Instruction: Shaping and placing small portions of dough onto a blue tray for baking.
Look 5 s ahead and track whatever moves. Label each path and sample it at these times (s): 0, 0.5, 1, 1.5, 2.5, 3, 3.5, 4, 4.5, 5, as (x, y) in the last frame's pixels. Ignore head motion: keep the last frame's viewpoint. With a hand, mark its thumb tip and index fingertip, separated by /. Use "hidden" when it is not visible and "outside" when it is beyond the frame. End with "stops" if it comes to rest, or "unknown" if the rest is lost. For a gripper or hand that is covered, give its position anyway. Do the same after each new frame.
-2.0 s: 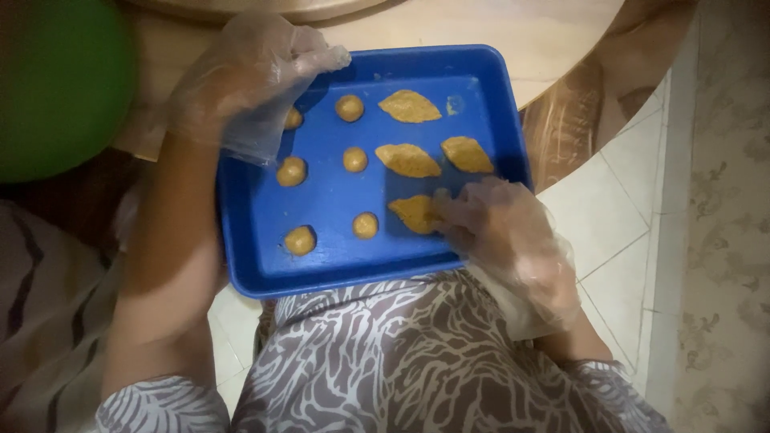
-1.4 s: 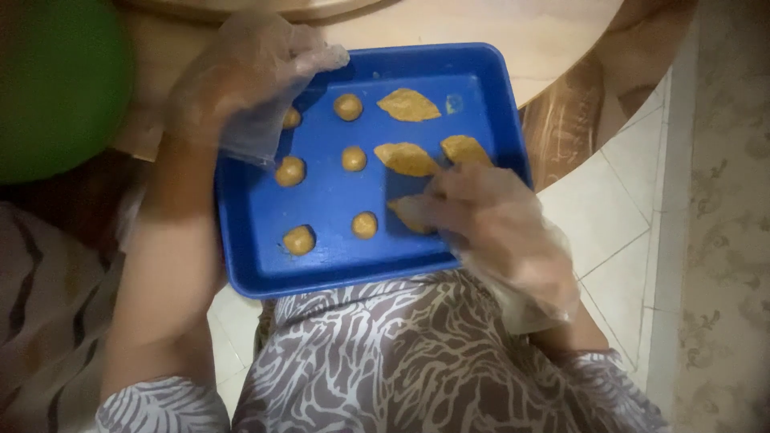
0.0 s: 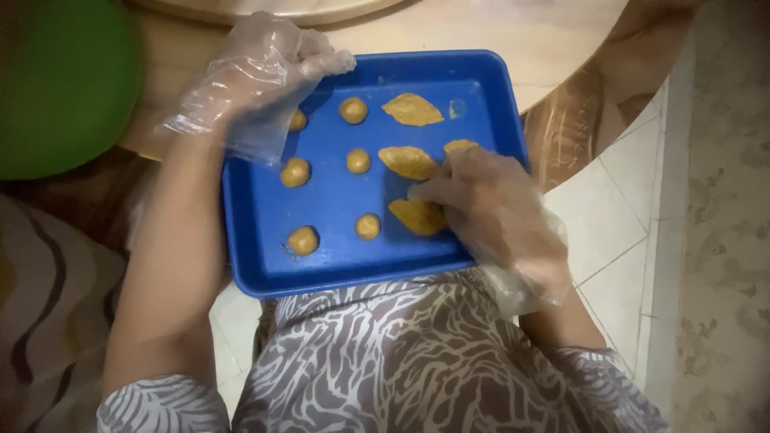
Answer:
leaf-shaped dough piece: (419, 216) (418, 216) (417, 217) (417, 217) (415, 214) (417, 211) (413, 213) (404, 211) (415, 211) (421, 209)
left hand: (350, 60)/(305, 87) (350, 58)/(303, 85) (349, 61)/(312, 87) (349, 59)/(307, 91) (350, 56)/(302, 84) (351, 58)/(313, 83) (347, 61)/(316, 87) (348, 60)/(308, 87) (344, 63)/(323, 84) (346, 63)/(319, 82)
right hand: (440, 195)/(422, 205) (447, 204)/(424, 198) (444, 204)/(420, 201) (441, 199)/(423, 203) (435, 208)/(431, 224) (439, 224)/(444, 230) (411, 211)/(411, 180) (403, 210)/(415, 211) (424, 174)/(410, 161) (439, 221)/(434, 180)

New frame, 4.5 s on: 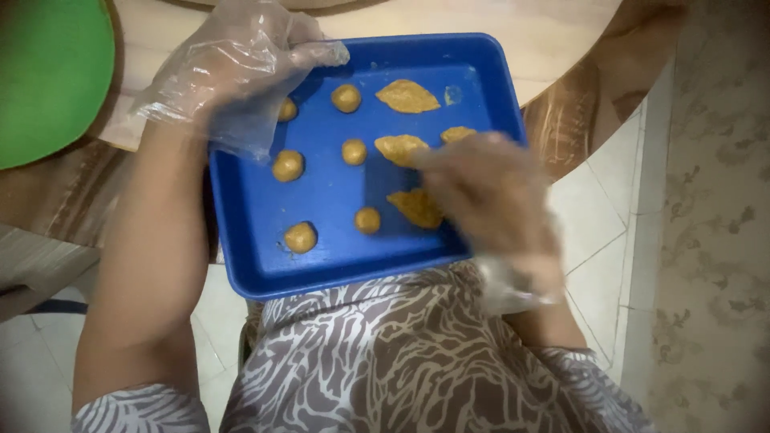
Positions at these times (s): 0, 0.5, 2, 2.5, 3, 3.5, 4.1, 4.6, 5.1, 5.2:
left hand: (341, 46)/(318, 68) (344, 46)/(314, 66) (347, 53)/(328, 62) (349, 54)/(333, 65) (348, 55)/(331, 65) (347, 52)/(325, 61) stops
right hand: (426, 170)/(411, 155) (438, 217)/(432, 174) (442, 207)/(438, 198) (441, 208)/(442, 206) (460, 184)/(447, 178) (453, 211)/(439, 211) (450, 225)/(444, 238) (453, 208)/(435, 217) (462, 208)/(441, 213) (460, 201)/(446, 206)

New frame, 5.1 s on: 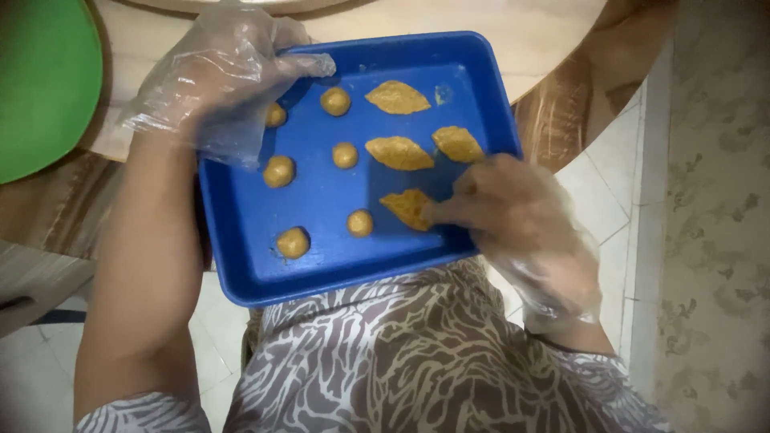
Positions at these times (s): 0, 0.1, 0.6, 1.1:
right hand: (453, 208)/(432, 215) (451, 202)/(436, 207) (419, 187)/(420, 198) (407, 210)/(399, 206)

